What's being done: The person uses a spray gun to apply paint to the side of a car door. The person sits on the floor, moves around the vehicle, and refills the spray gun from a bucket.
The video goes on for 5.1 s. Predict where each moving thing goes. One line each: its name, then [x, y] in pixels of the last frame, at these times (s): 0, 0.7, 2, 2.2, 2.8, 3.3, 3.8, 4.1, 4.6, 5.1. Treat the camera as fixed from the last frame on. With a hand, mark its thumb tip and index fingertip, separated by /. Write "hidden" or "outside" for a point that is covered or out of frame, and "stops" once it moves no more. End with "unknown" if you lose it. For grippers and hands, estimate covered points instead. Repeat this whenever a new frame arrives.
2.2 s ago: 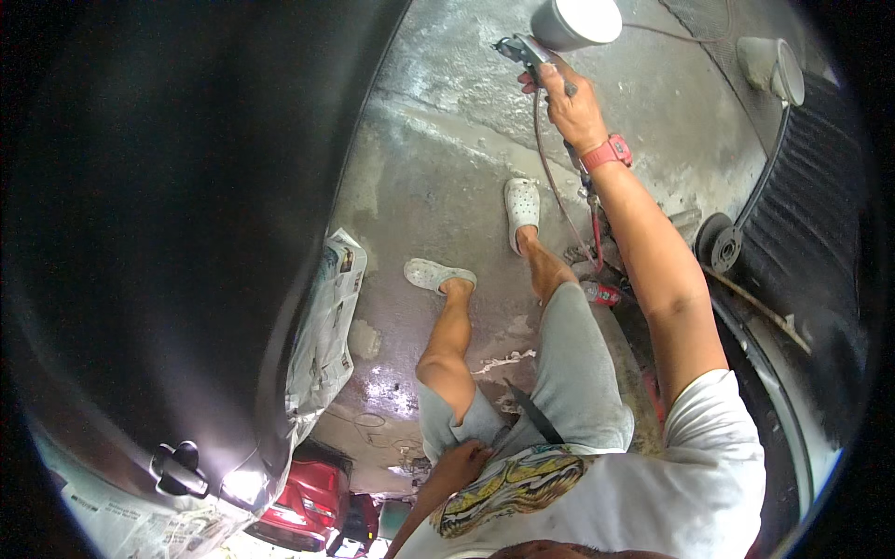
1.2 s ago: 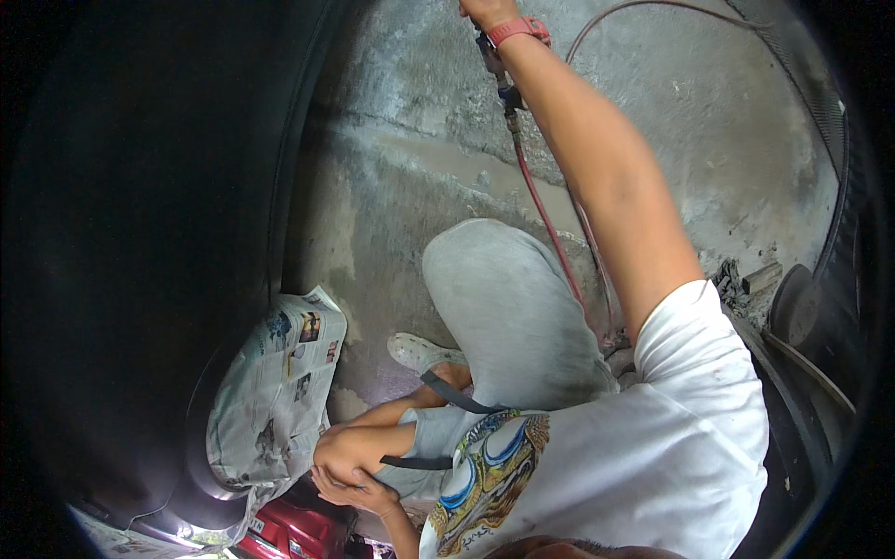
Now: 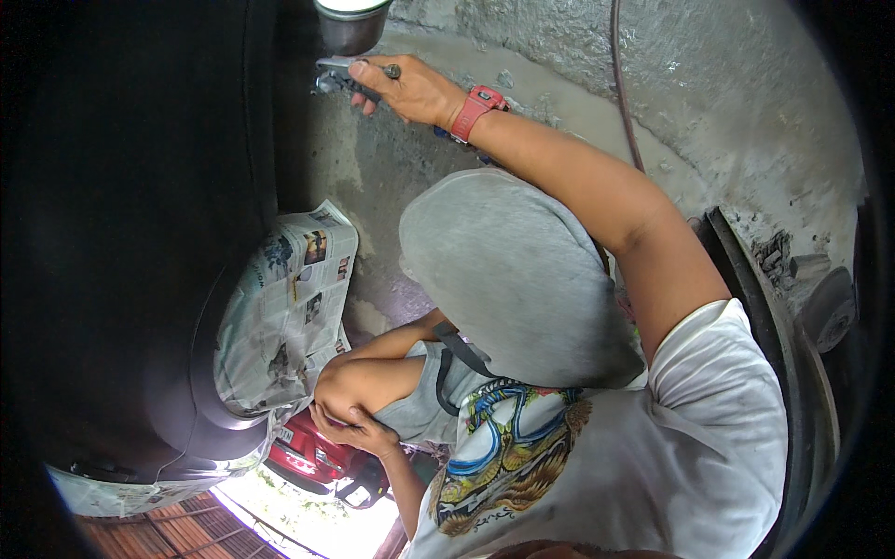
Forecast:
metal paint spray gun with cup: [350, 70] [357, 18] [346, 40] outside outside [319, 79] outside [282, 93] [291, 247] [260, 248]
red air hose: [625, 112] [527, 178] [523, 186] [533, 169] [574, 160] [614, 262] outside [519, 245] [410, 238] [305, 303]
left hand: [353, 407]/[314, 408] [345, 404]/[311, 403] [346, 406]/[312, 405] [346, 405]/[312, 404] [344, 404]/[311, 405] [354, 414]/[323, 415] [376, 370]/[339, 369] [362, 326]/[326, 319] [355, 314]/[323, 308] [353, 312]/[324, 307]
right hand: [352, 63]/[350, 86] [360, 9]/[350, 17] [344, 44]/[333, 45] outside unknown

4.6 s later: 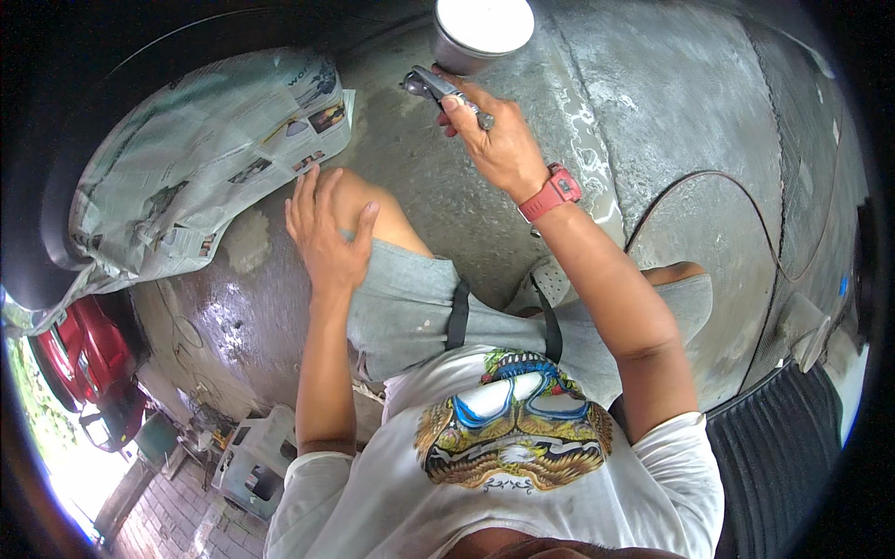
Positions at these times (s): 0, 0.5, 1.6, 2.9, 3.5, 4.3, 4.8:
metal paint spray gun with cup: [447, 88] [553, 77] [652, 80] [743, 68] [458, 48] [802, 90] hidden
red air hose: [657, 204] [680, 185] [740, 185] [668, 322] [629, 386] [693, 309] [681, 259]
left hand: [377, 206]/[338, 171] [380, 203]/[344, 171] [376, 222]/[339, 190] [313, 258]/[276, 245] [324, 245]/[285, 231] [312, 279]/[275, 271] [307, 295]/[269, 289]
right hand: [443, 102]/[445, 92] [558, 94]/[535, 79] [664, 92]/[630, 86] [763, 68]/[719, 55] [461, 65]/[449, 64] [813, 94]/[783, 85] unknown

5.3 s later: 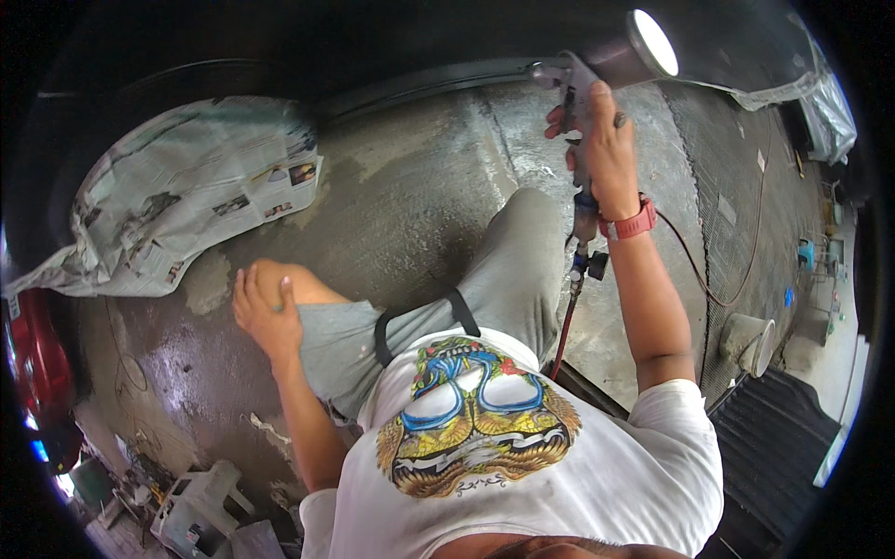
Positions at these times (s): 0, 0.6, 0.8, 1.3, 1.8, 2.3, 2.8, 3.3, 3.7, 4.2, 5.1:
metal paint spray gun with cup: [583, 81] [417, 85] [547, 69] [699, 102] [732, 97] [585, 70] [336, 91] [638, 59] [729, 95] [760, 91] [323, 64]
red air hose: [565, 335] [521, 340] [563, 333] [623, 314] [604, 285] [564, 342] [503, 369] [591, 336] [634, 299] [616, 278] [488, 383]
left hand: [286, 280]/[253, 266] [291, 274]/[259, 260] [291, 277]/[260, 262] [281, 298]/[251, 284] [279, 309]/[248, 297] [297, 277]/[265, 261] [304, 265]/[274, 247] [300, 271]/[269, 256] [292, 280]/[262, 266] [284, 295]/[256, 281] [303, 263]/[276, 246]
right hand: [597, 81]/[560, 87] [424, 84]/[404, 98] [558, 73]/[530, 82] [711, 100]/[682, 103] [744, 94]/[717, 94] [606, 75]/[562, 73] [336, 92]/[331, 101] [655, 65]/[621, 75] [741, 100]/[717, 90] [770, 86]/[747, 83] [324, 66]/[319, 87]

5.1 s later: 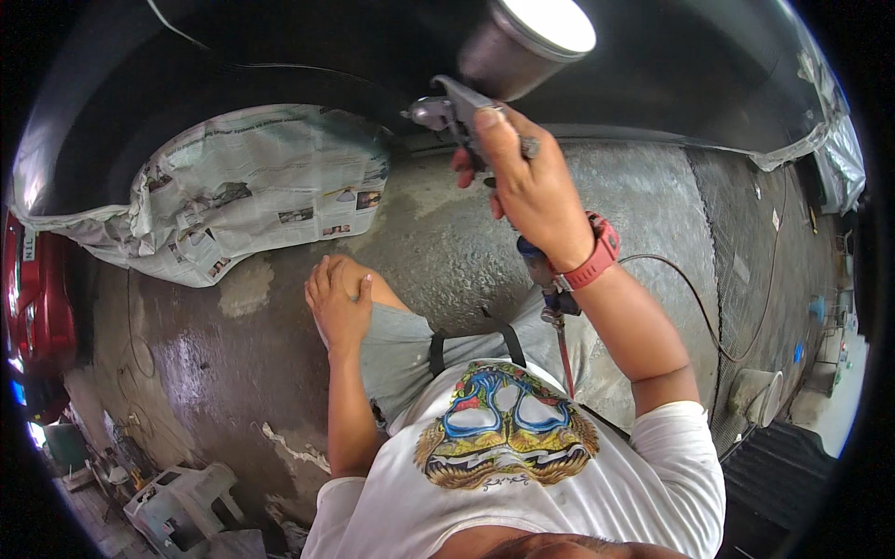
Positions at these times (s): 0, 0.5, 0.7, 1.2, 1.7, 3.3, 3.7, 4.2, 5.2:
metal paint spray gun with cup: [471, 108] [649, 104] [711, 126] [769, 147] [759, 120] [774, 126] [794, 134] [789, 103] outside
red air hose: [566, 363] [620, 357] [651, 356] [664, 339] [654, 341] [676, 351] [673, 332] [673, 330] [549, 414]
left hand: [366, 279]/[342, 259] [362, 283]/[338, 263] [361, 284]/[337, 264] [342, 300]/[317, 287] [349, 298]/[325, 280] [365, 287]/[342, 269] [351, 299]/[328, 285] [356, 293]/[334, 277] [382, 269]/[360, 251]
right hand: [483, 111]/[456, 124] [665, 111]/[631, 110] [723, 131]/[695, 127] [776, 145]/[754, 150] [770, 121]/[742, 120] [786, 128]/[755, 130] [802, 133]/[779, 131] [802, 105]/[774, 101] outside/[333, 6]

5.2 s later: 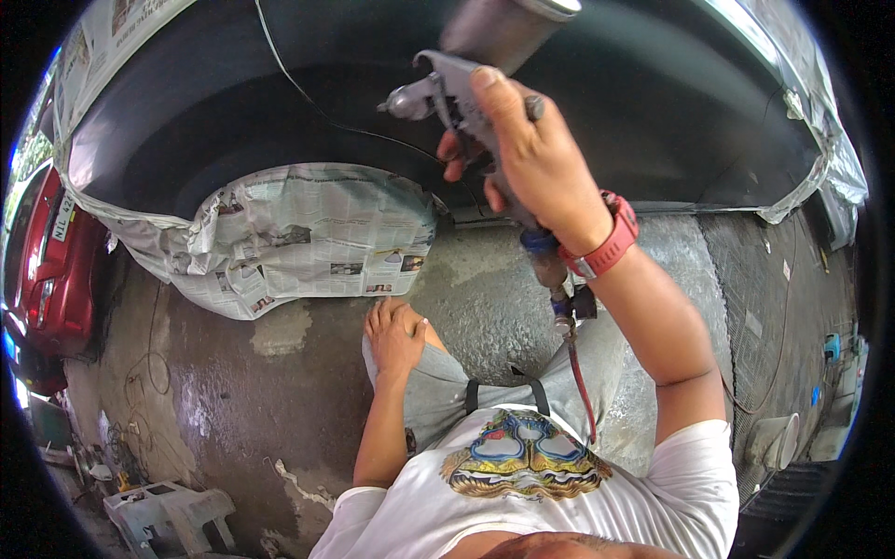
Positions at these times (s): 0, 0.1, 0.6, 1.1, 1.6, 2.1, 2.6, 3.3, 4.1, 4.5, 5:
metal paint spray gun with cup: [463, 88] [513, 72] [753, 131] [797, 160] [786, 127] [669, 51] [725, 45] [801, 119] [771, 89] [809, 116] [799, 134]
red air hose: [582, 389] [596, 387] [687, 378] [693, 363] [687, 352] [662, 367] [679, 349] [691, 340] [714, 331] [704, 330] [686, 335]
left hand: [425, 323]/[407, 305] [424, 324]/[406, 306] [416, 330]/[399, 311] [398, 344]/[378, 330] [403, 342]/[384, 327] [425, 324]/[409, 305] [417, 326]/[401, 307] [403, 336]/[385, 320] [409, 332]/[393, 315] [402, 341]/[386, 324] [398, 348]/[379, 332]
right hand: [486, 71]/[447, 103] [537, 58]/[497, 86] [765, 134]/[737, 140] [802, 154]/[784, 160] [795, 122]/[773, 124] [699, 44]/[645, 52] [743, 36]/[699, 38] [807, 112]/[786, 115] [788, 39]/[760, 26] unknown

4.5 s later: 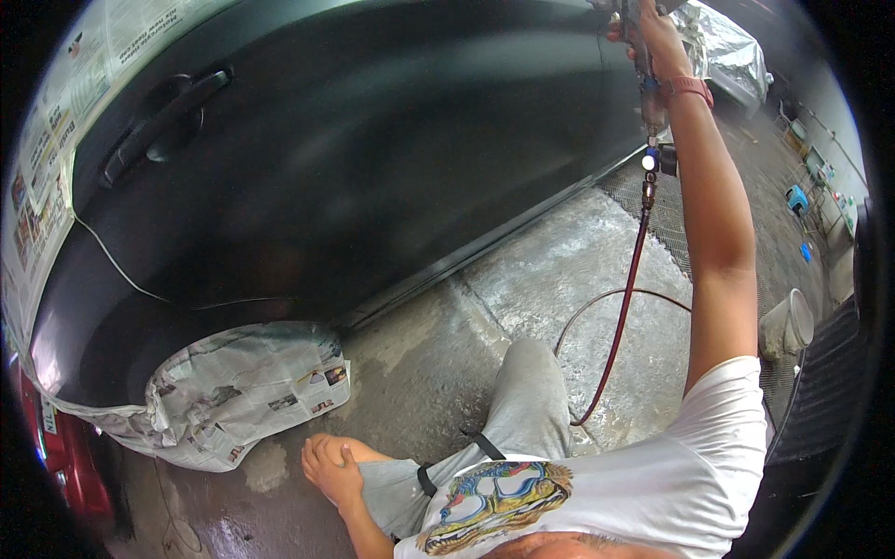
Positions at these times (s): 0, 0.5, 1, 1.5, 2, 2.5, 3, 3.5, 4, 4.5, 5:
metal paint spray gun with cup: [635, 20] [638, 46] [476, 49] [208, 259] [316, 300] [299, 335] [384, 329] [447, 305] [325, 374] [343, 386] [333, 382]
red air hose: [620, 321] [611, 328] [552, 404] [392, 491] [422, 495] [408, 495] [516, 292] [574, 234] [445, 460] [403, 466] [394, 455]
left hand: [346, 450]/[326, 441] [345, 458]/[322, 451] [360, 432]/[340, 422] [361, 421]/[342, 411] [358, 424]/[338, 415] [360, 423]/[344, 414] [373, 424]/[355, 404] [323, 515]/[310, 475] outside/[270, 530] outside/[267, 548] outside/[269, 552]
right hand: outside [639, 31]/[626, 48] [495, 29]/[463, 66] [199, 245]/[217, 273] [314, 301]/[314, 300] [298, 337]/[300, 337] [391, 332]/[378, 334] [435, 329]/[439, 317] [311, 382]/[328, 379] [336, 371]/[354, 368] [323, 382]/[337, 377]

